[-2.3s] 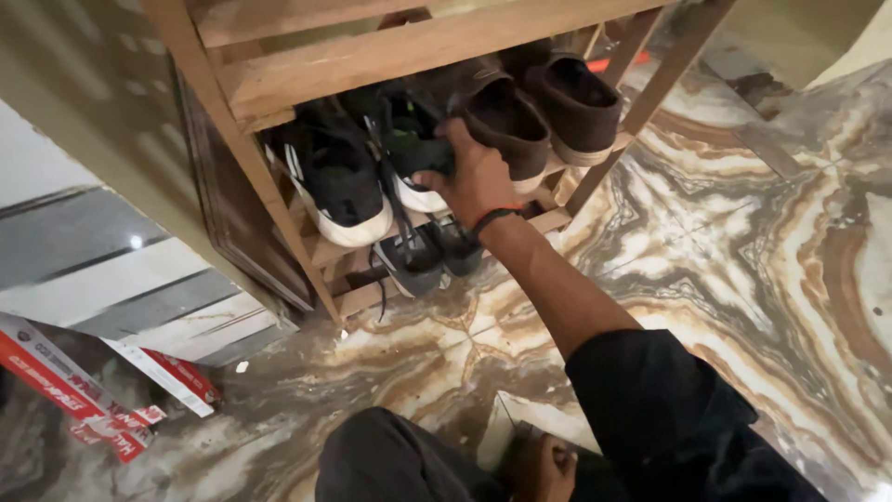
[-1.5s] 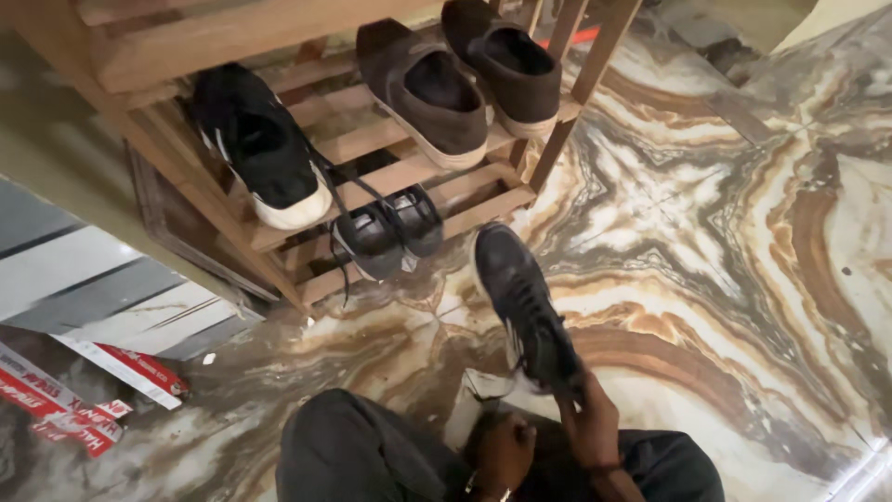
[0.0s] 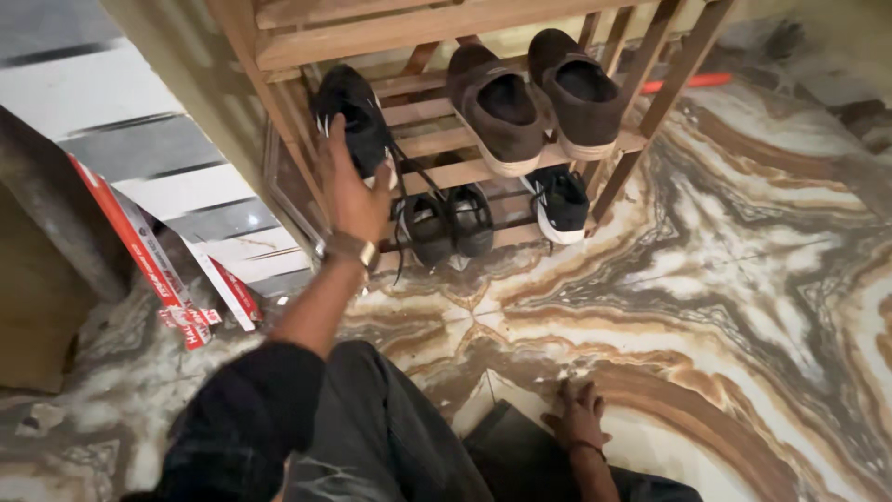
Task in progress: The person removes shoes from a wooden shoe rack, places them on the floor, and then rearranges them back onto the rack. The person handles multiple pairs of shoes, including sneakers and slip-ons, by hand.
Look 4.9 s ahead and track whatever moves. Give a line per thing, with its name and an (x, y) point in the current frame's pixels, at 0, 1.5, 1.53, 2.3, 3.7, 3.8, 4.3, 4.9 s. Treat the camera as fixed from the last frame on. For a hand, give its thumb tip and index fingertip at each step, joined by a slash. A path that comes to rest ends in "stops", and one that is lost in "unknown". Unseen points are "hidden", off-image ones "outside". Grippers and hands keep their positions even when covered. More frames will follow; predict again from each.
black sneaker with white sole: (357, 125) (526, 203) (523, 206) stops
gray lace-up sneaker with white stripe: (425, 229) (425, 229) (425, 229) (430, 256) (361, 131) (349, 135) stops
left hand: (388, 173)/(345, 128) (536, 217)/(523, 204) (536, 217)/(523, 203) (445, 292)/(427, 285) (399, 198)/(347, 173) (454, 271)/(410, 241) (513, 436)/(507, 407) (512, 420)/(504, 408)
right hand: (540, 418)/(563, 378) (544, 414)/(569, 372) (544, 414)/(570, 372) (543, 414)/(567, 372) (546, 417)/(572, 374) (544, 416)/(569, 373) (542, 390)/(555, 367) (459, 254)/(468, 241)

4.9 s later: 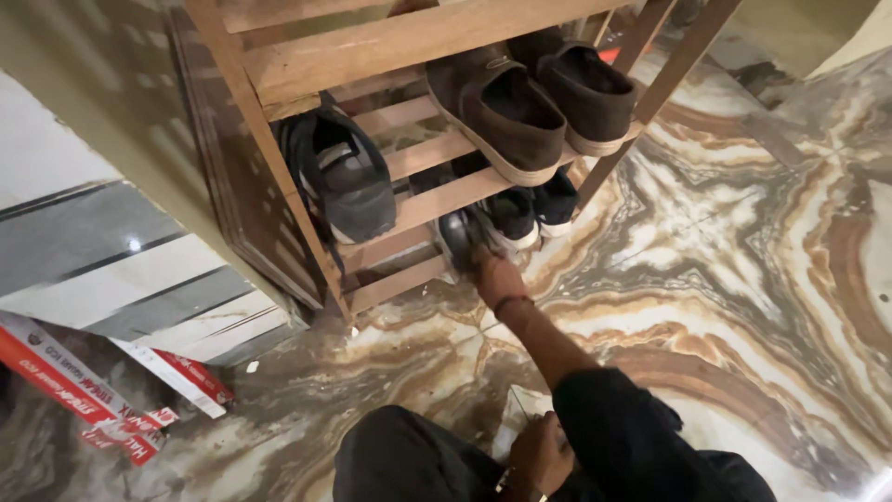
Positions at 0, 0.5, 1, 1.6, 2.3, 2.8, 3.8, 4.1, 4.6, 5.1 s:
gray lace-up sneaker with white stripe: (339, 170) (339, 170) (339, 170) (339, 170) (339, 170) (339, 170) (339, 170) (339, 170) (339, 170) (381, 186)
gray lace-up sneaker with white stripe: (463, 237) (516, 348) (429, 137) (404, 128) (404, 128) (404, 128) (479, 183) (629, 346) (680, 352) (680, 352)
brown slip-on shoe: (496, 114) (496, 114) (496, 114) (496, 114) (496, 114) (496, 114) (541, 140) (677, 314) (776, 343) (776, 343)
left hand: (575, 437)/(561, 425) (572, 443)/(562, 446) (573, 434)/(557, 421) (572, 440)/(560, 425) (566, 450)/(556, 438) (577, 455)/(563, 442) (580, 444)/(567, 429) (583, 446)/(570, 431) (534, 357)/(509, 316) (490, 247)/(465, 243)
right hand: (471, 271)/(478, 254) (565, 426)/(591, 424) (461, 198)/(491, 182) (568, 397)/(573, 380) (569, 440)/(567, 422) (563, 301)/(580, 269) (600, 231)/(593, 212) (729, 380)/(718, 363) (653, 405)/(661, 378) (621, 410)/(622, 393)

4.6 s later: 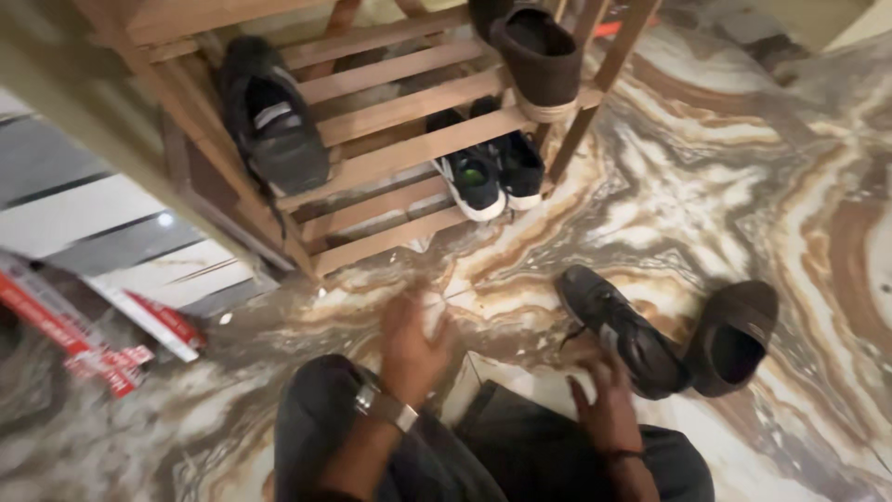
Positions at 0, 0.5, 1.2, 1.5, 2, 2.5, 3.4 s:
black sneaker with white sole: (470, 176) (470, 176) (470, 176) (475, 164) (698, 245) (711, 300) (711, 300)
gray lace-up sneaker with white stripe: (273, 119) (303, 144) (520, 318) stops
brown slip-on shoe: (531, 56) (531, 56) (531, 56) (531, 56) (531, 56) (531, 56) (576, 286)
left hand: (449, 319)/(426, 278) (387, 205)/(361, 199) (513, 270)/(492, 241) (492, 202)/(479, 170) (714, 285)/(703, 275) (648, 143)/(638, 103) (583, 361)/(584, 329)
right hand: (582, 381)/(593, 355) (556, 384)/(562, 369) (563, 369)/(573, 351) (543, 372)/(556, 357) (547, 380)/(562, 361) (547, 376)/(563, 358) (555, 379)/(562, 364)

